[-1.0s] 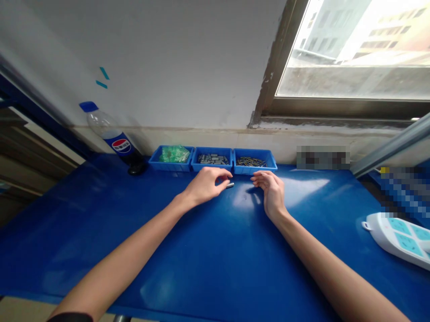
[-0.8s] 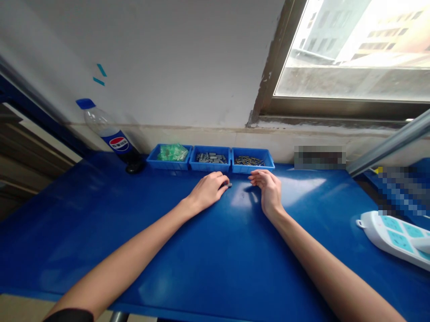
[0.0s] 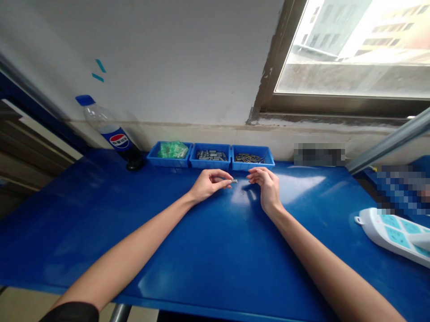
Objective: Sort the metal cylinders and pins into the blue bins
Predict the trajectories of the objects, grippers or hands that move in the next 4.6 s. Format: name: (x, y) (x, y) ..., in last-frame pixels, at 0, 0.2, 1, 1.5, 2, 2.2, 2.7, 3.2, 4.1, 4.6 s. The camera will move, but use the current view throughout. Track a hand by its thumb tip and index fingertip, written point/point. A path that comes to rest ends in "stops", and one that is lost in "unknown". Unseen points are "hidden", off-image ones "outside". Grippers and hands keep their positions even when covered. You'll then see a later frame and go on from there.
left hand: (234, 182)/(232, 180) (231, 175)/(228, 173) (220, 175)/(220, 177) (219, 180)/(213, 190) (219, 180)/(214, 189) (213, 177)/(213, 182) (204, 176)/(213, 175) (206, 175)/(212, 175) (203, 166)/(208, 168) (205, 175)/(208, 175)
right hand: (257, 170)/(250, 172) (257, 170)/(250, 172) (253, 171)/(249, 180) (240, 182)/(253, 193) (235, 182)/(243, 195) (231, 177)/(237, 189) (227, 177)/(233, 187) (229, 175)/(237, 186) (230, 170)/(229, 160) (226, 171)/(233, 157)

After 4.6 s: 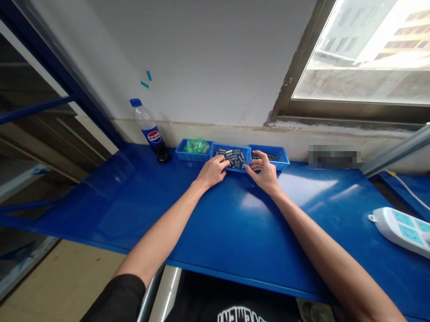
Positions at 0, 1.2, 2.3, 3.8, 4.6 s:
blue plastic bin: (231, 159) (231, 158) (231, 157) (226, 146) (235, 151)
left hand: (224, 169)/(227, 170) (248, 188)/(241, 177) (244, 183)/(244, 164) (233, 182)/(226, 166) (242, 175)/(238, 167)
right hand: (245, 166)/(251, 154) (245, 169)/(250, 166) (245, 172)/(251, 169) (244, 149)/(247, 144) (252, 157)/(251, 152)

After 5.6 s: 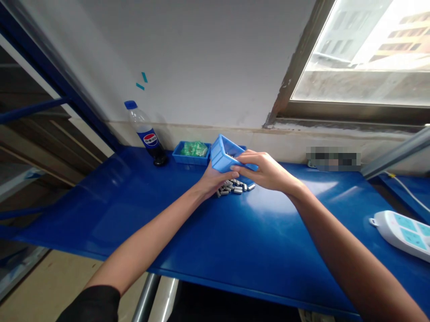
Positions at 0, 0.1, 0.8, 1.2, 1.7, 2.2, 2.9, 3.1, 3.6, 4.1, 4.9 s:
blue plastic bin: (230, 157) (227, 160) (211, 162) (216, 164) (221, 164) (233, 164) (244, 156) (250, 147) (272, 156) (267, 158) (268, 160)
right hand: (233, 168)/(236, 174) (242, 162)/(240, 167) (238, 179)/(239, 175) (243, 179)/(238, 174) (245, 177)/(240, 174) (246, 177)/(240, 174) (246, 181)/(242, 172) (246, 176)/(244, 167) (269, 167)/(269, 162) (263, 167)/(265, 160) (228, 165)/(221, 158)

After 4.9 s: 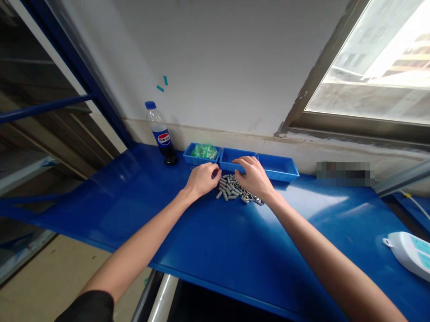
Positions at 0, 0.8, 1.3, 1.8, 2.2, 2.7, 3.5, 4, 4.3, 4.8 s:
blue plastic bin: (202, 155) (196, 151) (200, 156) (223, 158) (248, 166) (254, 172) (227, 162) (196, 149) (200, 147) (188, 144)
left hand: (221, 172)/(219, 176) (209, 175)/(208, 177) (215, 166)/(216, 153) (233, 179)/(219, 149) (246, 185)/(240, 148) (251, 190)/(248, 154) (230, 173)/(218, 147) unknown
right hand: (238, 170)/(231, 162) (208, 163)/(207, 161) (219, 170)/(220, 169) (237, 152)/(223, 149) (261, 159)/(245, 156) unknown

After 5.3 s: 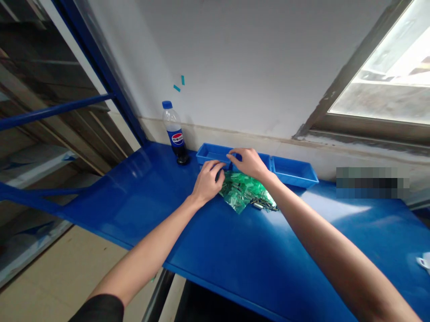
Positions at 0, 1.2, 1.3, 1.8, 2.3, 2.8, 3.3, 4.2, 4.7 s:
small green plastic bag: hidden hidden hidden hidden (294, 204) (286, 190) (242, 163) (220, 160) (220, 160)
small green plastic bag: hidden hidden hidden hidden hidden hidden hidden (270, 167) (251, 165)
left hand: (224, 171)/(228, 165) (242, 176)/(246, 175) (244, 179)/(249, 177) (252, 186)/(257, 182) (254, 187)/(261, 182) (270, 192)/(267, 189) (245, 166)/(242, 175) (256, 178)/(254, 172) (250, 170)/(246, 179)
right hand: (231, 157)/(230, 156) (284, 187)/(293, 203) (281, 189)/(288, 203) (286, 191)/(281, 189) (286, 205)/(289, 194) (286, 184)/(287, 176) (264, 167)/(264, 166) (274, 163)/(271, 164) (269, 166)/(269, 170)

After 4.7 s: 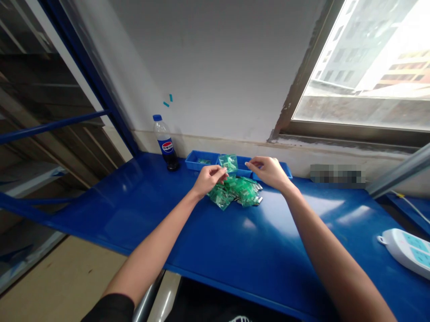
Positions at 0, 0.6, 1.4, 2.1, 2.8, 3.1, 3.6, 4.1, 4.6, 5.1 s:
small green plastic bag: (228, 164) (204, 163) (204, 162) hidden hidden hidden hidden hidden hidden hidden
small green plastic bag: hidden hidden (247, 170) (212, 160) (206, 162) stops
small green plastic bag: hidden hidden hidden hidden hidden hidden (242, 184) (249, 170) (240, 177) (233, 175)
left hand: (229, 169)/(227, 178) (219, 167)/(221, 169) (232, 173)/(231, 173) (217, 161)/(216, 168) (228, 172)/(229, 176) (231, 175)/(232, 179) (234, 181)/(236, 183) (236, 178)/(236, 181) (238, 178)/(231, 188) (231, 172)/(226, 181)
right hand: (246, 166)/(247, 169) (249, 177)/(246, 173) (252, 168)/(245, 163) (246, 183)/(244, 174) (244, 192)/(242, 179) (250, 181)/(247, 181) (243, 183)/(243, 179) (252, 164)/(249, 162) (241, 169)/(239, 164) (240, 170)/(239, 164)

